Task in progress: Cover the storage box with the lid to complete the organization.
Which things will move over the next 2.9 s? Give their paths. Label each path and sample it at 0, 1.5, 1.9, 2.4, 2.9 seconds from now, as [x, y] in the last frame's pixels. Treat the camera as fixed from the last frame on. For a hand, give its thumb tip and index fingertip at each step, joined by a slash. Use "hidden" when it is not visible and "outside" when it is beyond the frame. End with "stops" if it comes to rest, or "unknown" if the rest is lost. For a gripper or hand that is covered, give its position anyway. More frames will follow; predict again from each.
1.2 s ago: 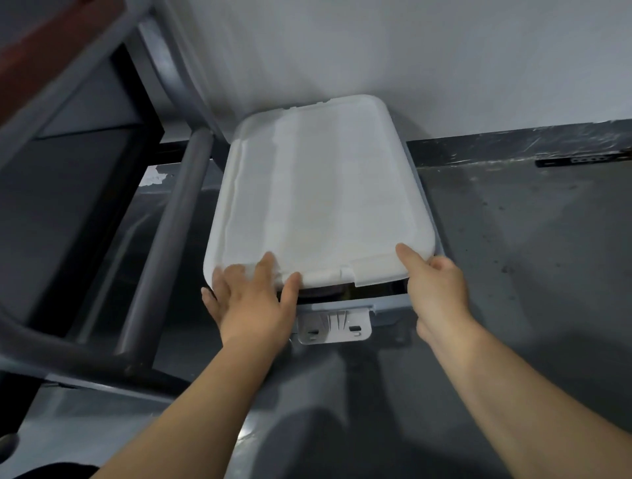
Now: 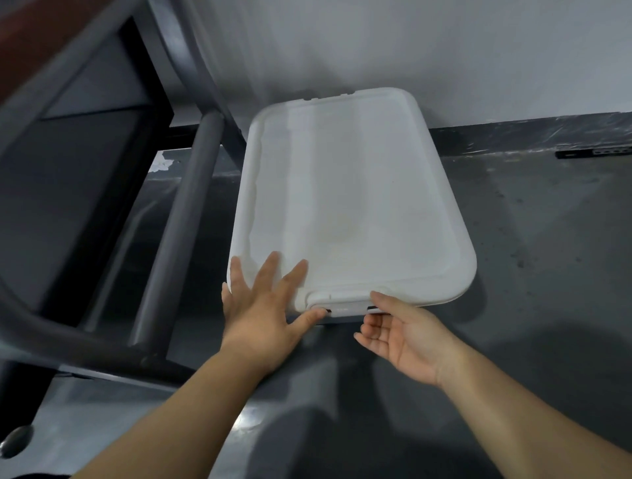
white plastic storage box lid: [346, 198] [343, 183] [340, 169] stops
left hand: [322, 306]/[299, 259] [313, 134]/[300, 117] [310, 120]/[296, 107] [309, 120]/[296, 107] [305, 125]/[291, 112]
right hand: [367, 298]/[363, 308] [346, 139]/[353, 119] [325, 98]/[346, 99] [323, 103]/[338, 99] [329, 129]/[340, 105]

